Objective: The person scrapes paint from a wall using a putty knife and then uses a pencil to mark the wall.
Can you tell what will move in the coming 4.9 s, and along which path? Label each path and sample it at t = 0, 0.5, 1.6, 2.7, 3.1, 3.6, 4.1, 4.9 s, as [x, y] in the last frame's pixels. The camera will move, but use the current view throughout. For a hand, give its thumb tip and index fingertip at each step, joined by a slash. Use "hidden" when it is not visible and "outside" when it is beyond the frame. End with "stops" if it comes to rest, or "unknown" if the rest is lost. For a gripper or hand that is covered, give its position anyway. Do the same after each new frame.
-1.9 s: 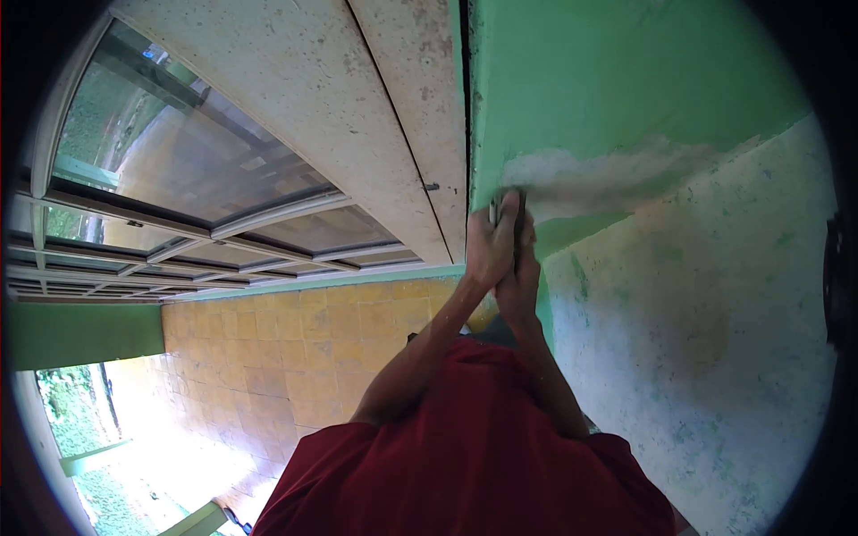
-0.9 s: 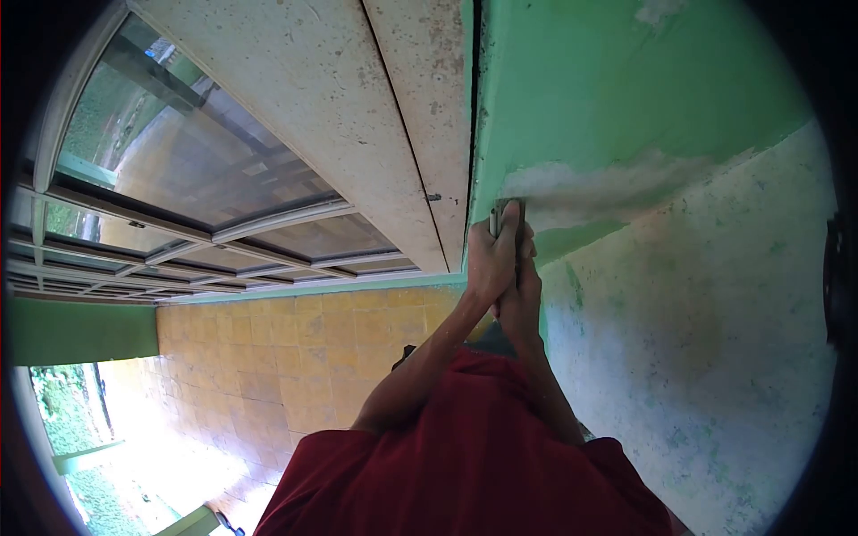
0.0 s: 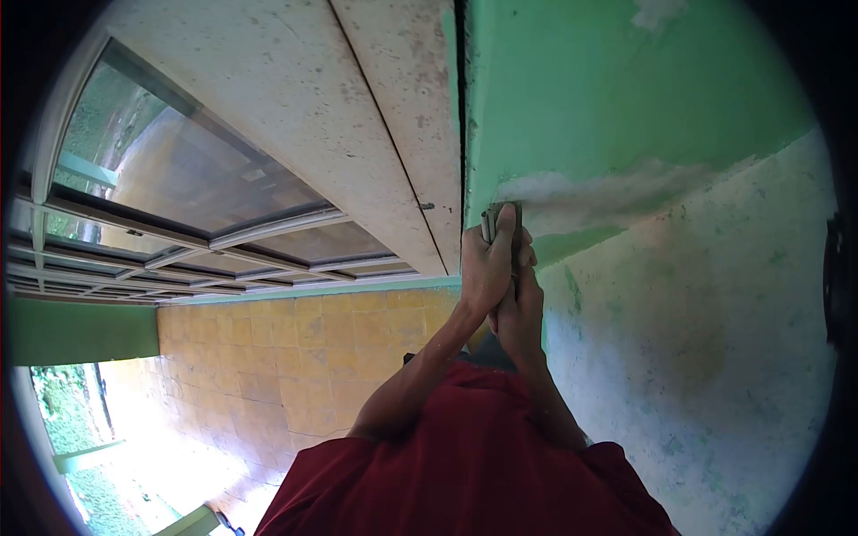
putty knife with dark handle: [516, 251] [518, 240] [493, 279] [494, 271] stops
short pale pencil: [485, 228] [487, 224] [471, 255] [477, 251] stops
left hand: [509, 206]/[517, 243] [510, 196]/[522, 234] [484, 244]/[503, 258] [489, 237]/[499, 257] stops
right hand: [503, 270]/[505, 249] [501, 259]/[505, 235] [493, 275]/[486, 265] [489, 265]/[491, 247] [492, 261]/[498, 242] [496, 258]/[496, 241] [493, 266]/[495, 247] [492, 267]/[491, 253]

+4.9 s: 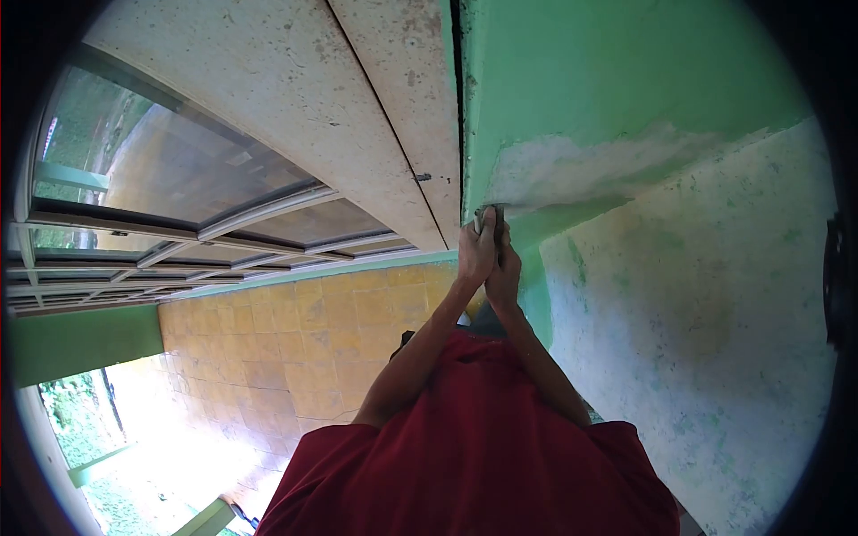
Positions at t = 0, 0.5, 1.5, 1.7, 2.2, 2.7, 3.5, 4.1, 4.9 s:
putty knife with dark handle: [499, 241] [501, 236] [511, 229] [507, 237] [507, 233] [510, 232] [503, 232] [508, 262] [522, 247]
short pale pencil: [477, 224] [478, 217] [483, 206] [482, 215] [481, 210] [482, 211] [472, 226] [485, 233] [500, 242]
left hand: [490, 208]/[503, 231] [495, 201]/[507, 226] [498, 192]/[513, 222] [497, 197]/[508, 224] [493, 192]/[512, 222] [496, 192]/[513, 225] [487, 212]/[493, 222] [439, 283]/[434, 268] [515, 228]/[511, 217]
right hand: [493, 239]/[492, 225] [493, 232]/[490, 218] [500, 229]/[496, 209] [501, 232]/[500, 212] [500, 233]/[495, 218] [500, 235]/[493, 219] [497, 238]/[494, 242] [516, 286]/[510, 259] [531, 254]/[518, 231]

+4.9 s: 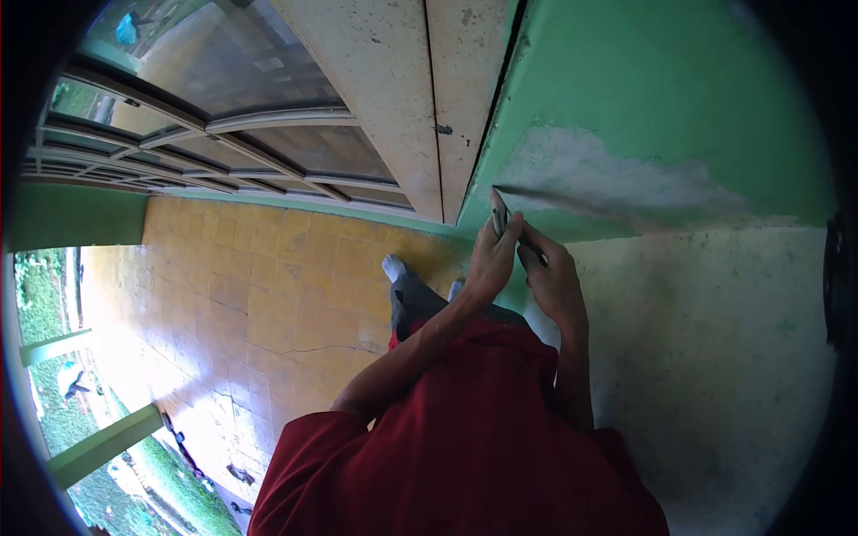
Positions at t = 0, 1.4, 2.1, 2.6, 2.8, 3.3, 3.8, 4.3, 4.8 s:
short pale pencil: [497, 222] [514, 227] stops
left hand: [517, 214]/[516, 203] [525, 224]/[487, 191] stops
right hand: [524, 244]/[519, 218] [522, 244]/[511, 232] [524, 245]/[512, 238] [520, 243]/[507, 235] [521, 248]/[507, 239] [521, 247]/[506, 234] [525, 250]/[513, 235] [527, 244]/[511, 236] [522, 237]/[508, 229]

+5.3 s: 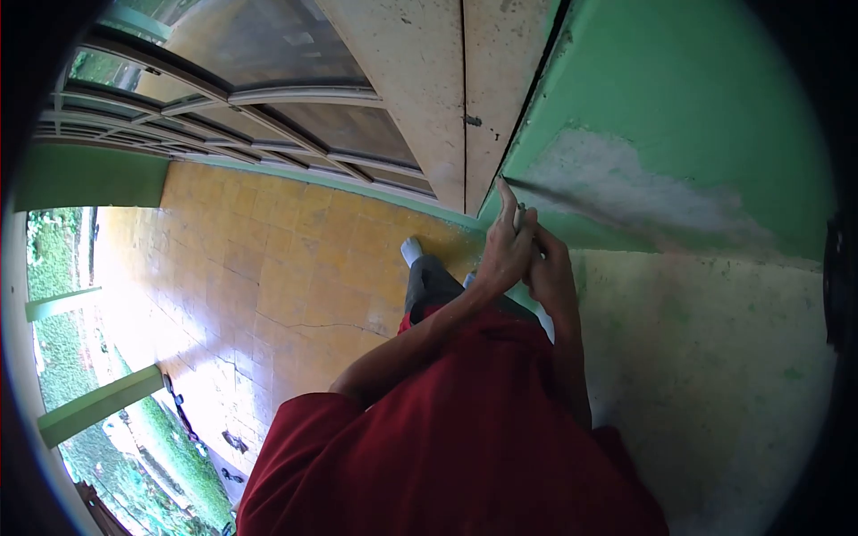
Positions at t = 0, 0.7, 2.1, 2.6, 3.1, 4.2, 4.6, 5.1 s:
short pale pencil: [519, 216] [513, 215] [541, 231] [544, 226] [545, 230] [530, 217] [542, 221] [544, 223]
left hand: [532, 214]/[498, 181] [528, 210]/[530, 220] [549, 228]/[517, 187] [552, 225]/[513, 184] [553, 230]/[519, 188] [539, 218]/[502, 178] [552, 225]/[514, 182] [551, 217]/[510, 175]

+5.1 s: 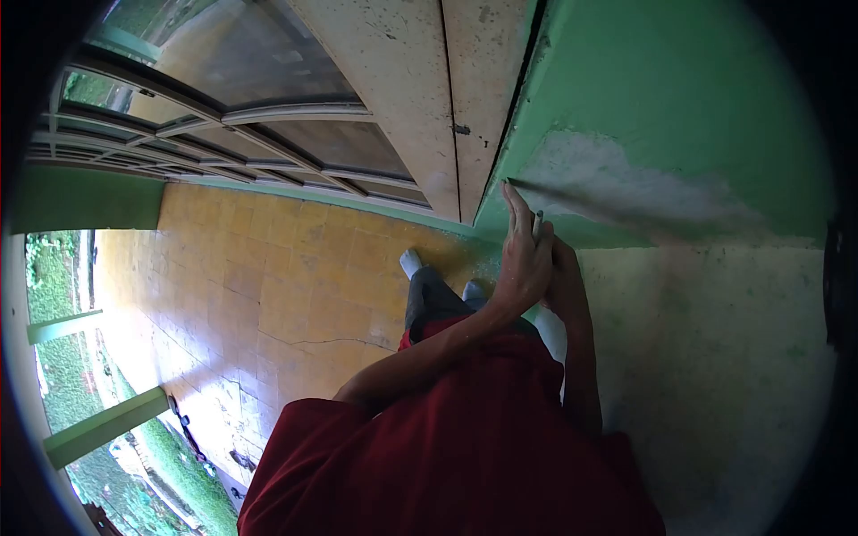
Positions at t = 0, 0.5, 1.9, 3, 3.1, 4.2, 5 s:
putty knife with dark handle: [539, 232] [531, 232] [541, 235] [521, 231] [517, 229] [504, 255] [453, 232]
short pale pencil: [538, 224] [529, 221] [540, 227] [518, 220] [515, 216] [493, 217] [450, 178]
left hand: [544, 218]/[501, 179] [532, 223]/[493, 185] [544, 227]/[507, 184] [527, 223]/[490, 183] [524, 221]/[488, 182] [504, 221]/[503, 230] [466, 185]/[491, 194]
right hand: [533, 246]/[527, 237] [522, 247]/[515, 235] [536, 246]/[528, 237] [512, 240]/[502, 239] [508, 238]/[499, 235] [494, 260]/[502, 219] [429, 227]/[434, 195]

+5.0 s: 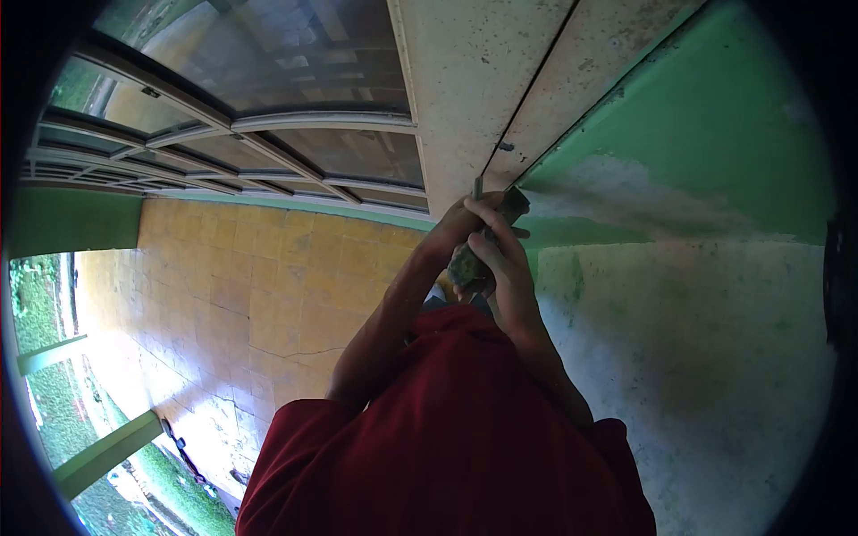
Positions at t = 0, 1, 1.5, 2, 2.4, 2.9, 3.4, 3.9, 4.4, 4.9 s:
putty knife with dark handle: [488, 241] [536, 243] [535, 247] [554, 246] [561, 240] [553, 236] [557, 238] [550, 235] [561, 240] [553, 240]
short pale pencil: [477, 189] [499, 200] [500, 214] [523, 231] [556, 241] [544, 227] [545, 227] [546, 242] [557, 244] [546, 235]
left hand: [496, 196]/[514, 203] [519, 194]/[520, 216] [515, 206]/[515, 226] [534, 222]/[530, 206] [565, 233]/[540, 191] [556, 223]/[524, 188] [561, 224]/[528, 189] [555, 232]/[523, 194] [565, 232]/[534, 193] [559, 234]/[526, 199]
right hand: [475, 239]/[470, 207] [541, 256]/[540, 226] [541, 263]/[537, 234] [553, 267]/[553, 231] [568, 253]/[558, 226] [560, 243]/[547, 222] [560, 243]/[550, 217] [554, 253]/[544, 230] [566, 249]/[558, 222] [552, 250]/[544, 226]

